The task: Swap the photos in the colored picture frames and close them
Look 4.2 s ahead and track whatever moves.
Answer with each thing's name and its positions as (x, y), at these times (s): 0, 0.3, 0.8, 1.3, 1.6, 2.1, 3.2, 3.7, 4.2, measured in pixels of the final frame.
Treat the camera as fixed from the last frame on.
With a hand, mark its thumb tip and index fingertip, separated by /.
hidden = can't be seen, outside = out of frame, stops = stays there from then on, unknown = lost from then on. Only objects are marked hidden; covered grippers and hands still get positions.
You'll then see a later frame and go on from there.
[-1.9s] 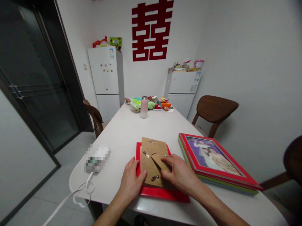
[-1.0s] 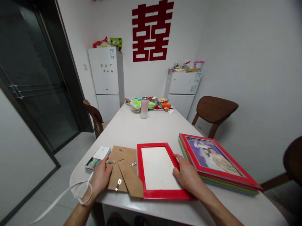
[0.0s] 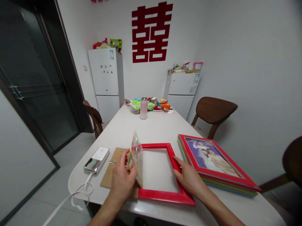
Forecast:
brown backing board with stand: (120, 168) (120, 168) (120, 168) (120, 168) (120, 168) (120, 168) (120, 168) (119, 166) (149, 166)
photo of couple in red dress and dark suit: (137, 158) (133, 166) (134, 167) (136, 156) (146, 161) (158, 168) (157, 170) (157, 170) hidden
left hand: (133, 166)/(130, 150) (120, 173)/(118, 161) (120, 175)/(119, 164) (136, 175)/(140, 158) (137, 163)/(139, 156) (145, 183)/(144, 167) (117, 191)/(117, 169) (115, 187)/(114, 165) (146, 192)/(145, 170)
right hand: (176, 168)/(173, 156) (175, 172)/(170, 163) (155, 167)/(154, 157) (144, 152)/(140, 147) (158, 159)/(154, 151) (167, 160)/(161, 152) (149, 166)/(148, 158) (130, 181)/(130, 161) (169, 184)/(164, 167)

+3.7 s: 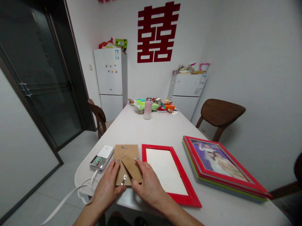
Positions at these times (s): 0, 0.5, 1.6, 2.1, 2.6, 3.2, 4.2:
brown backing board with stand: (127, 164) (157, 165) (165, 168) stops
left hand: (120, 184)/(119, 163) (151, 191)/(151, 169) (166, 208)/(160, 185) (163, 203)/(158, 187) stops
right hand: (136, 179)/(135, 160) (175, 184)/(170, 167) (177, 169)/(172, 165) (175, 173)/(170, 167) (171, 194)/(162, 187) (165, 186)/(163, 189) (150, 161)/(150, 165)

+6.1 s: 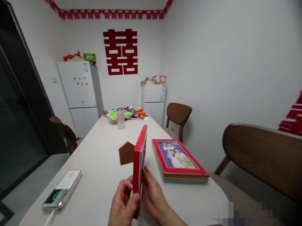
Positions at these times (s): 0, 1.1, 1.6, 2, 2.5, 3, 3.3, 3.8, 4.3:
red picture frame for the red-dress couple photo: (140, 168) (175, 151) (135, 141) (133, 139) (133, 139) (133, 139) (133, 139) (135, 146) (160, 176)
brown backing board with stand: (132, 161) hidden hidden hidden hidden hidden hidden hidden (156, 178)
photo of couple in red dress and dark suit: hidden (174, 151) (135, 140) (133, 139) (133, 139) (133, 139) (133, 139) (135, 146) hidden
red picture frame with purple wedding photo: (176, 156) (179, 164) (137, 149) (134, 144) stops
green picture frame: (175, 168) (181, 170) (138, 154) (134, 154) stops
right hand: (145, 168)/(139, 164) (190, 155)/(187, 160) (151, 141)/(150, 140) (154, 142)/(155, 137) (144, 162)/(144, 137) (154, 136)/(151, 149) (138, 134)/(138, 148) (133, 164)/(131, 158) (168, 160)/(164, 147)

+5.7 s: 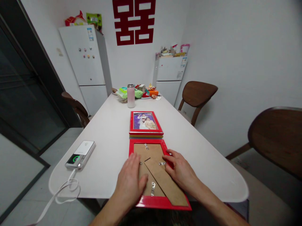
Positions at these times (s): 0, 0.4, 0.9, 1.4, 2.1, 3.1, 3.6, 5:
brown backing board with stand: (154, 168) (153, 168) (150, 168) (150, 170) (151, 167) (109, 166) (111, 169) (107, 169)
photo of couple in red dress and dark suit: hidden hidden hidden hidden hidden (153, 167) (153, 167) (134, 167)
left hand: (146, 179)/(142, 160) (134, 172)/(133, 154) (132, 172)/(132, 155) (132, 172)/(133, 154) (133, 172)/(134, 155) (103, 159)/(104, 160) (108, 163)/(105, 150) (116, 165)/(113, 150)
right hand: (168, 164)/(162, 157) (162, 160)/(157, 154) (137, 159)/(136, 162) (145, 148)/(143, 147) (152, 183)/(149, 177) (163, 161)/(161, 153) (167, 160)/(163, 153) (174, 155)/(172, 148)

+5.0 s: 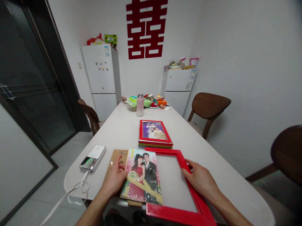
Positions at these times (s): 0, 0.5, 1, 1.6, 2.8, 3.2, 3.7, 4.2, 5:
brown backing board with stand: (122, 171) (122, 171) (122, 171) (122, 171) (122, 171) (120, 172) (164, 175) (168, 175) (167, 175)
photo of couple in red dress and dark suit: (143, 175) (145, 175) (146, 162) (175, 178) (167, 177) (167, 177) hidden hidden hidden
left hand: (127, 170)/(123, 155) (130, 176)/(132, 161) (143, 184)/(149, 164) (154, 184)/(150, 165) (114, 206)/(115, 173) (113, 200)/(114, 172) (163, 207)/(156, 174) (166, 201)/(160, 179) (173, 219)/(163, 192)
right hand: (185, 167)/(182, 160) (164, 167)/(162, 156) (156, 153)/(151, 145) (183, 164)/(177, 154) (136, 183)/(136, 168) (129, 193)/(125, 168) (184, 197)/(173, 179) (183, 190)/(176, 178) (177, 198)/(168, 193)

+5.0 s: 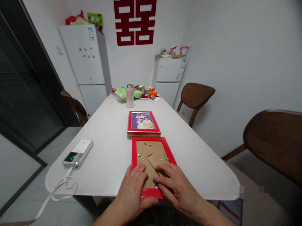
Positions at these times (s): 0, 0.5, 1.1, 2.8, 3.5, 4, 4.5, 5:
red picture frame for the red-dress couple photo: (153, 163) (153, 163) (153, 163) (187, 157) (196, 143) (192, 145) stops
brown backing board with stand: (153, 163) (153, 163) (153, 163) (186, 151) hidden hidden hidden hidden
red picture frame with purple wedding photo: (143, 121) (143, 121) (143, 121) (143, 121) (143, 121) (143, 121) (139, 133) (153, 177)
left hand: (157, 203)/(150, 179) (156, 204)/(148, 185) (158, 205)/(148, 187) (194, 198)/(183, 186) (186, 160)/(186, 148) (152, 138)/(149, 135) (137, 142)/(137, 139) (166, 220)/(164, 189)
right hand: (162, 184)/(154, 180) (156, 183)/(154, 186) (141, 156)/(140, 158) (176, 160)/(168, 151) (204, 140)/(201, 137) (162, 135)/(161, 128) (142, 148)/(141, 139) (177, 159)/(172, 146)

